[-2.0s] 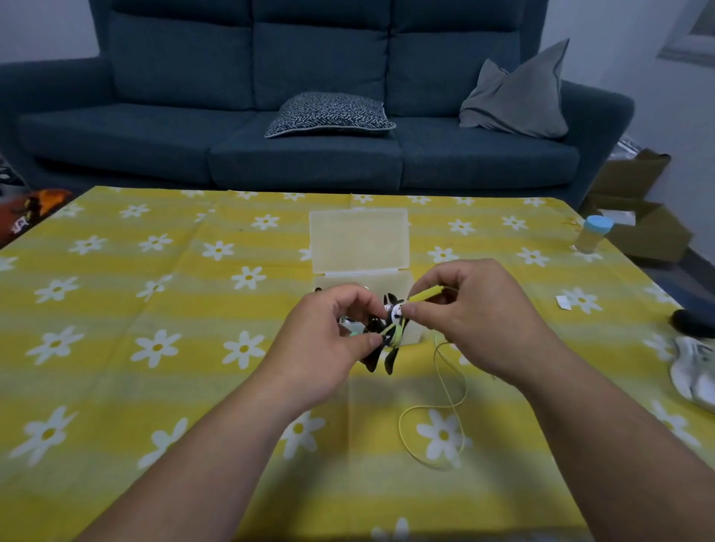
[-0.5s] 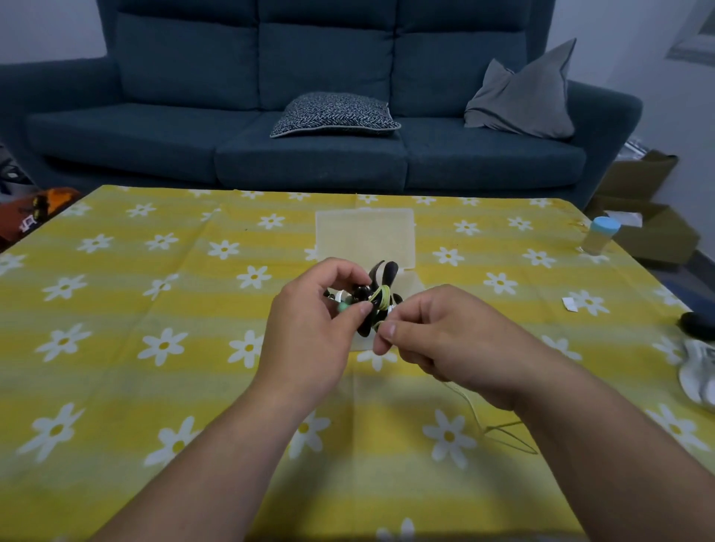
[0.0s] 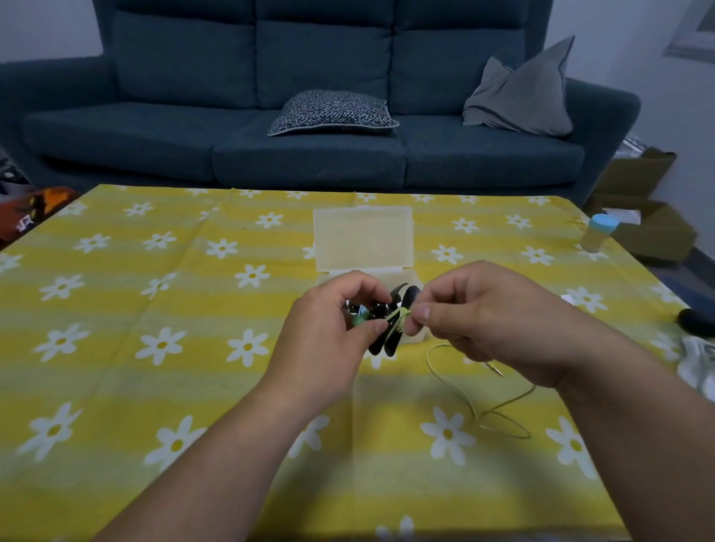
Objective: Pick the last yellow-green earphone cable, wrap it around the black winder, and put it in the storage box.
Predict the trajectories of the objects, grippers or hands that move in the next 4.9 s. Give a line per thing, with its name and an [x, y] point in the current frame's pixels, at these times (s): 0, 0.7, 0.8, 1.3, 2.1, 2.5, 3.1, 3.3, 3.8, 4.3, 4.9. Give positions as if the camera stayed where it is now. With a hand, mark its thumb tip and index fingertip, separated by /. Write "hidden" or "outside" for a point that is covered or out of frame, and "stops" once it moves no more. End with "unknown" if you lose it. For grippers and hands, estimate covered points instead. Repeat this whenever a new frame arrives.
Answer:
black cable winder: [390, 318] [402, 320] [401, 319] [387, 293] [356, 285] [360, 287] [414, 322] [405, 299] [364, 290] [391, 315] [390, 288]
yellow-green earphone cable: [398, 317] [411, 321] [410, 321] [390, 294] [363, 285] [366, 291] [419, 325] [408, 303] [368, 295] [395, 316] [393, 291]
left hand: [383, 323]/[391, 303] [394, 325]/[398, 303] [394, 322]/[395, 301] [378, 303]/[375, 279] [353, 290]/[346, 270] [354, 292]/[351, 271] [398, 328]/[403, 306] [391, 312]/[392, 285] [355, 296]/[354, 275] [380, 320]/[388, 299] [390, 302]/[376, 273]
right hand: [413, 315]/[412, 340] [419, 269]/[427, 291] [419, 269]/[427, 290] [389, 306]/[384, 329] [379, 300]/[357, 331] [373, 316]/[363, 341] [443, 255]/[445, 279] [411, 302]/[419, 331] [375, 336]/[372, 361] [420, 278]/[419, 306] [400, 299]/[395, 323]

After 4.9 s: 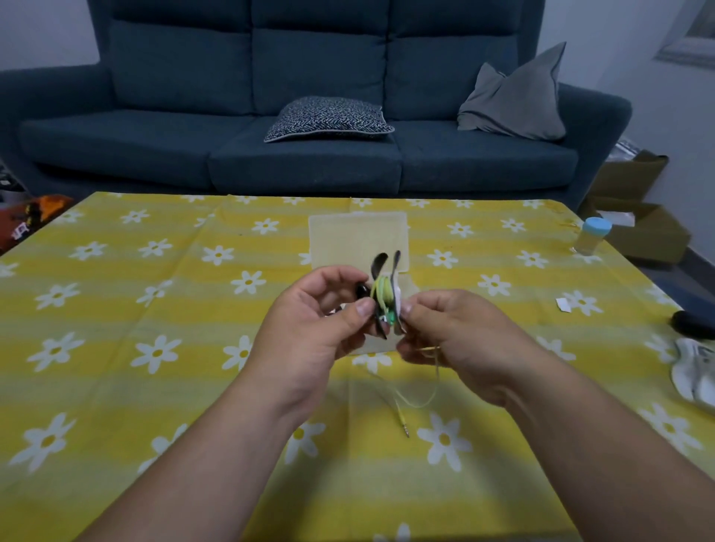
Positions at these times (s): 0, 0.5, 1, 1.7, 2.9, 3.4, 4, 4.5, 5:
black cable winder: [383, 295] [349, 286] [347, 288] [368, 305] [384, 297] [346, 286] [348, 288] [374, 306] [404, 326]
yellow-green earphone cable: [387, 297] [355, 289] [353, 289] [373, 305] [386, 297] [353, 287] [352, 289] [378, 306] [409, 327]
left hand: [383, 308]/[370, 280] [343, 291]/[336, 273] [343, 290]/[336, 272] [365, 309]/[367, 289] [378, 312]/[374, 282] [342, 289]/[335, 268] [342, 292]/[337, 272] [365, 312]/[372, 291] [394, 331]/[396, 308]
right hand: [395, 306]/[390, 329] [385, 344]/[366, 361] [378, 310]/[376, 346] [384, 300]/[382, 335] [401, 292]/[400, 319] [375, 345]/[356, 355] [360, 345]/[352, 373] [396, 298]/[392, 326] [416, 263]/[426, 288]

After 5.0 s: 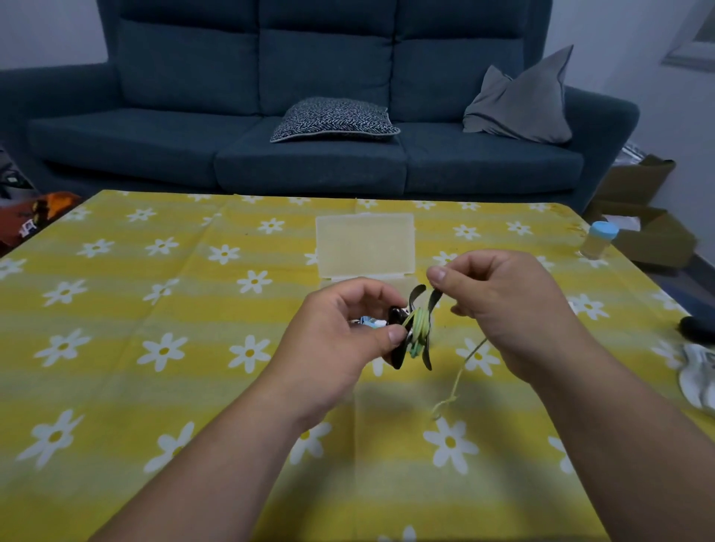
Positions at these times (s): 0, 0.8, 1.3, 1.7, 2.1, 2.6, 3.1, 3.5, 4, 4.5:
black cable winder: [413, 327] [366, 294] [393, 330] [409, 316] [361, 296] [397, 335] [374, 295] [370, 311] [381, 325] [386, 332]
yellow-green earphone cable: [419, 329] [372, 296] [400, 329] [413, 316] [365, 298] [402, 336] [379, 297] [374, 314] [388, 328] [393, 335]
left hand: [403, 332]/[406, 309] [359, 300]/[355, 279] [383, 335]/[393, 310] [403, 327]/[404, 296] [351, 302]/[350, 281] [381, 343]/[395, 322] [364, 306]/[363, 281] [363, 318]/[374, 297] [373, 327]/[385, 300] [383, 332]/[400, 309]
right hand: [426, 265]/[436, 290] [376, 333]/[371, 369] [432, 275]/[433, 303] [418, 300]/[421, 325] [370, 345]/[361, 376] [432, 282]/[428, 308] [385, 330]/[372, 358] [381, 329]/[379, 352] [394, 318]/[400, 314] [403, 314]/[407, 309]

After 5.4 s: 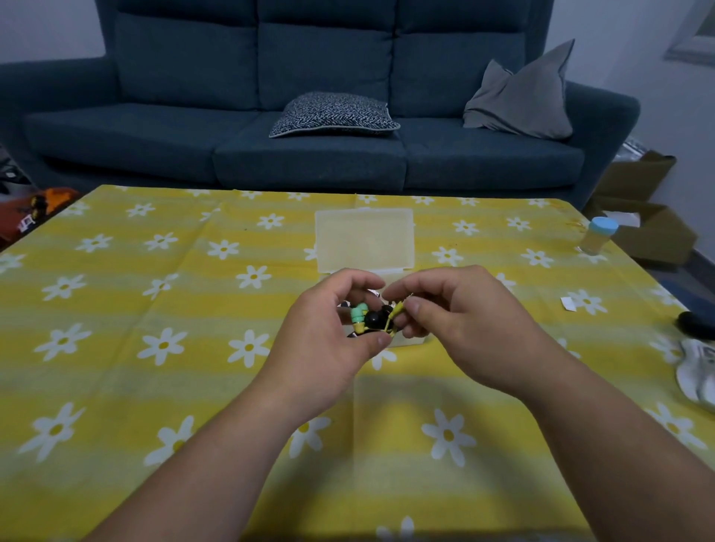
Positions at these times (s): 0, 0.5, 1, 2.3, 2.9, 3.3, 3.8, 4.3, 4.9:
black cable winder: [377, 318] [374, 315] [377, 302] [374, 316] [349, 311] [374, 284] [395, 298] [398, 303] [398, 303]
yellow-green earphone cable: [379, 317] [364, 313] [368, 301] [374, 315] [348, 316] [372, 288] [390, 303] [397, 309] [397, 309]
left hand: [391, 336]/[389, 287] [394, 326]/[389, 276] [395, 310]/[383, 282] [363, 297]/[350, 283] [339, 304]/[332, 305] [345, 272]/[350, 285] [311, 278]/[310, 280] [327, 259]/[315, 249] [315, 234]/[307, 238]
right hand: [407, 299]/[380, 297] [377, 291]/[390, 285] [392, 302]/[376, 272] [387, 314]/[367, 277] [344, 335]/[354, 312] [368, 300]/[372, 298] [405, 298]/[409, 295] [420, 279]/[418, 259] [413, 268]/[427, 242]

